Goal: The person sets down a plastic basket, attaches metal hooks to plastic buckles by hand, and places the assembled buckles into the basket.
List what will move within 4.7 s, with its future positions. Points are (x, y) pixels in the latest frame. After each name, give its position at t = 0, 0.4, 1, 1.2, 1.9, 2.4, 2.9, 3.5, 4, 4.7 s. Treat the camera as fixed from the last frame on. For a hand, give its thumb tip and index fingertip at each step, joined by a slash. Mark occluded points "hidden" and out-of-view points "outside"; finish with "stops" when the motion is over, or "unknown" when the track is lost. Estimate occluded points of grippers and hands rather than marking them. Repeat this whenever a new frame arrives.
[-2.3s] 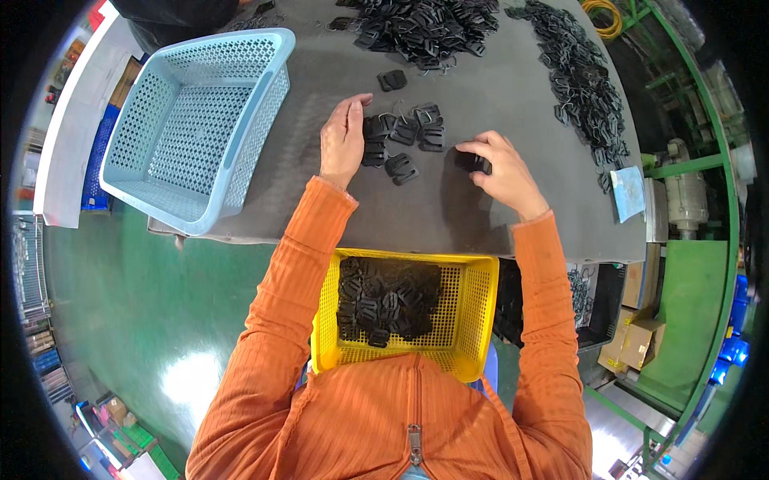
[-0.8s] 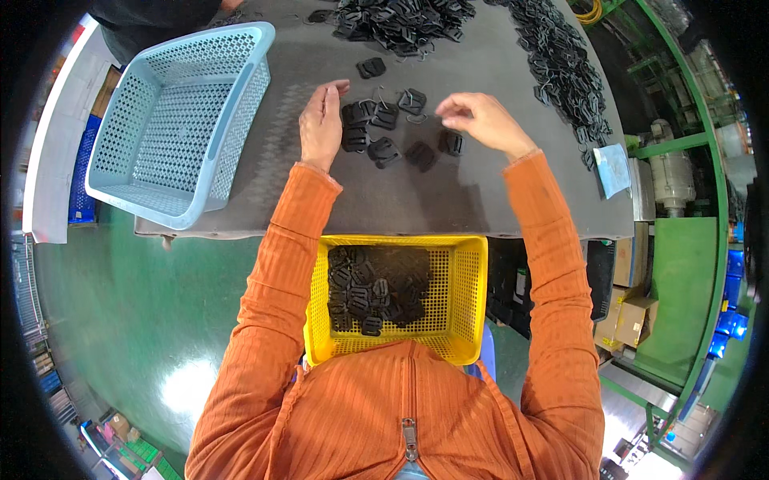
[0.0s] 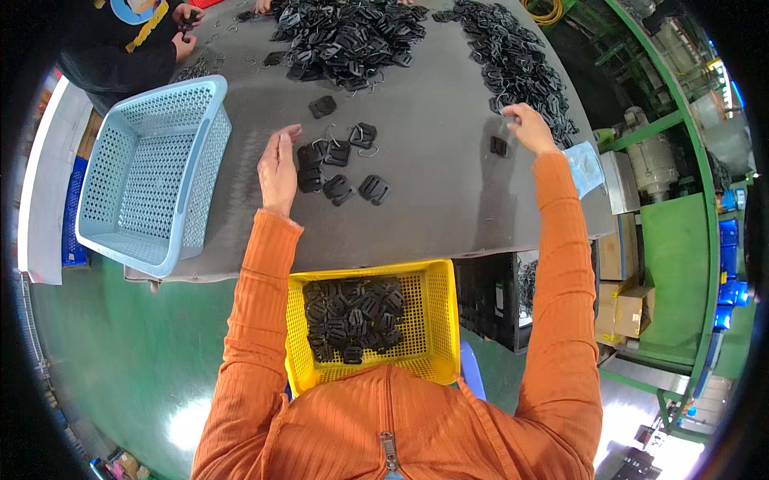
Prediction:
black plastic buckle: (497, 145) (497, 145) (495, 141) (496, 144) (373, 170) hidden hidden hidden hidden hidden
black plastic buckle: (322, 107) (322, 107) (322, 107) (322, 107) (322, 107) (287, 106) (301, 145) (310, 140) hidden hidden
black plastic buckle: (363, 136) (363, 136) (363, 136) (363, 136) (363, 136) (394, 117) (400, 125) (414, 148) hidden hidden
left hand: (283, 134)/(296, 129) (281, 135)/(294, 130) (277, 137)/(289, 131) (284, 131)/(296, 126) (304, 133)/(305, 120) (295, 100)/(297, 95) (315, 160)/(306, 138) (316, 140)/(302, 132) (326, 187)/(319, 163) (330, 179)/(319, 148)
right hand: (510, 129)/(504, 114) (507, 112)/(503, 103) (512, 137)/(510, 136) (495, 139)/(501, 123) (361, 171)/(368, 152) (402, 108)/(399, 105) (406, 120)/(416, 86) (432, 134)/(426, 104) (349, 195)/(344, 167) (350, 149)/(357, 141)

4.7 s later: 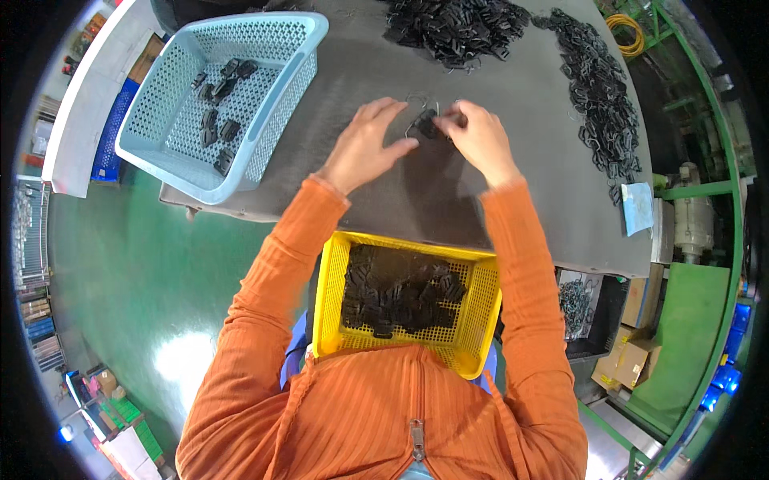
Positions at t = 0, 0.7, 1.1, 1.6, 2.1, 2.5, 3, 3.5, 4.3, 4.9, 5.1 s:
black plastic buckle: (428, 124) (437, 124) (366, 104) hidden hidden hidden hidden hidden hidden hidden hidden
bunch of black buckles with hooks: hidden hidden hidden hidden (446, 41) (446, 41) (396, 83) (414, 134) hidden hidden hidden
left hand: (414, 148)/(408, 114) (445, 136)/(436, 105) (391, 98)/(392, 94) (407, 258)/(415, 234) (466, 77)/(451, 32) (426, 81)/(429, 59) (389, 67)/(376, 48) (415, 144)/(416, 117) (438, 109)/(449, 101) (495, 80)/(496, 79) (515, 123)/(500, 114)
right hand: (437, 125)/(444, 119) (505, 157)/(509, 157) (410, 126)/(406, 99) (499, 145)/(499, 123) (601, 273)/(608, 264) (507, 59)/(518, 47) (401, 87)/(415, 54) (495, 95)/(502, 87) (523, 136)/(527, 129) (535, 123)/(533, 121) (518, 146)/(530, 134)

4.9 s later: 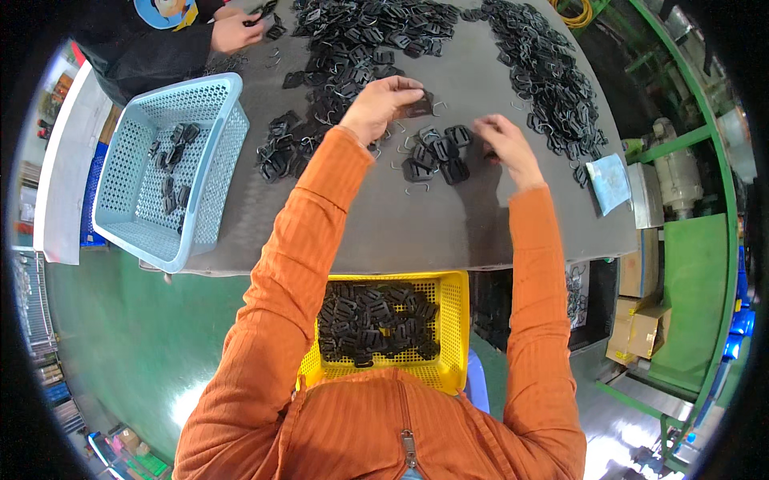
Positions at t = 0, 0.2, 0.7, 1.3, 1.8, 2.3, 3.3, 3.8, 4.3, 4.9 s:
black plastic buckle: hidden hidden hidden (459, 99) (459, 130) (469, 143) (463, 127) (453, 143) (452, 160) (447, 161)
left hand: (420, 90)/(422, 88) (453, 128)/(437, 122) (385, 260)/(390, 246) (410, 104)/(404, 95) (412, 128)/(395, 130) (409, 123)/(403, 118) (419, 134)/(423, 126) (414, 128)/(410, 122) (414, 139)/(410, 133) (400, 168)/(386, 143)
right hand: (475, 123)/(476, 120) (465, 150)/(477, 134) (423, 246)/(421, 229) (452, 93)/(448, 92) (444, 140)/(446, 136) (448, 132)/(452, 134) (452, 126)/(448, 122) (447, 140)/(446, 138) (432, 166)/(434, 135) (443, 176)/(445, 157)

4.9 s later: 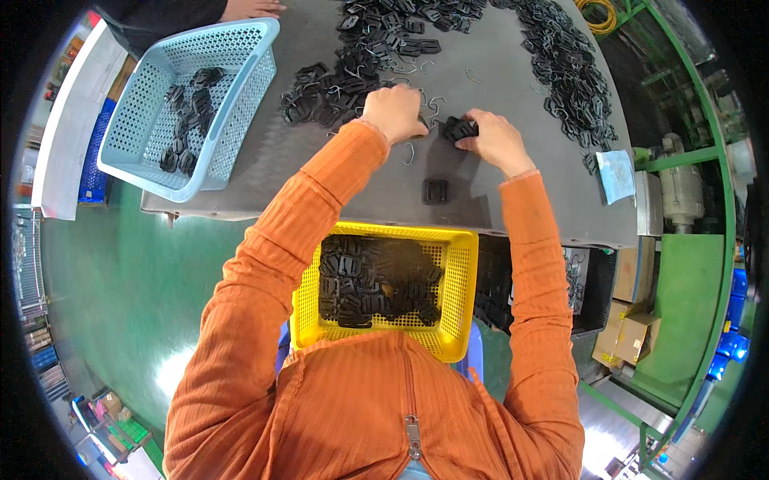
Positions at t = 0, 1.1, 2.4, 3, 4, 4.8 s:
handful of black plastic buckles: hidden (415, 59) (448, 76) (498, 114) (517, 130) hidden
left hand: (421, 129)/(410, 104) (407, 105)/(406, 91) (398, 73)/(384, 64) (420, 87)/(406, 72) (440, 144)/(440, 135) (494, 155)/(499, 139)
right hand: (462, 142)/(465, 125) (418, 66)/(425, 53) (437, 88)/(447, 74) (490, 115)/(490, 96) (517, 140)/(519, 121) (398, 111)/(377, 90)

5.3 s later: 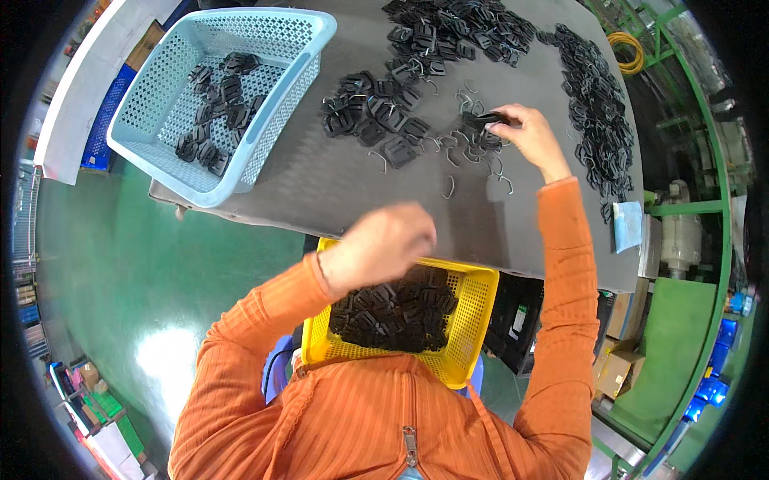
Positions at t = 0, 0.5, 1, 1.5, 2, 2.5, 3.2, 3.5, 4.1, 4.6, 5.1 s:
left hand: (419, 246)/(424, 233) (416, 138)/(416, 125) (499, 148)/(488, 131) (487, 111)/(478, 101) (437, 128)/(431, 118) (428, 84)/(430, 68) (418, 88)/(408, 88) (446, 102)/(436, 103) (373, 133)/(363, 113) (365, 82)/(346, 78) (417, 111)/(404, 113)
right hand: (491, 126)/(489, 112) (524, 132)/(522, 131) (530, 158)/(529, 154) (529, 150)/(530, 153) (504, 150)/(509, 139) (524, 122)/(518, 120) (453, 135)/(457, 122) (448, 123)/(446, 115) (395, 119)/(389, 102) (475, 136)/(476, 118) (498, 128)/(495, 126)

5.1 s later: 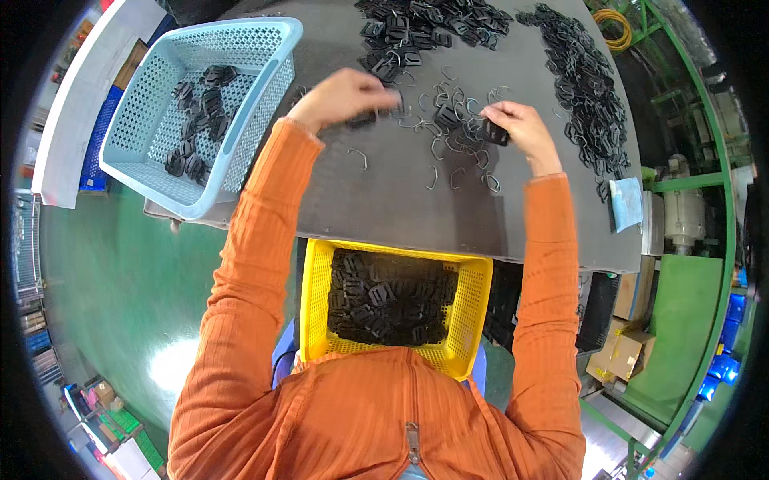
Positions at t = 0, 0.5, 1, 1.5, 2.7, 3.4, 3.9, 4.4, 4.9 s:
bunch of metal hooks: (459, 132) (459, 132) (459, 132) (459, 132) (459, 132) (459, 132) (438, 134) (447, 156) (503, 168)
left hand: (396, 105)/(384, 108) (391, 93)/(375, 79) (414, 95)/(412, 87) (363, 101)/(351, 85) (351, 130)/(332, 125) (357, 124)/(349, 104) (411, 113)/(393, 80) (423, 145)/(421, 106) (330, 134)/(332, 103)
right hand: (483, 114)/(481, 113) (466, 121)/(472, 112) (429, 168)/(433, 147) (474, 110)/(472, 110) (407, 194)/(405, 178) (465, 161)/(467, 142) (420, 101)/(420, 75) (452, 165)/(455, 139) (465, 138)/(472, 117)

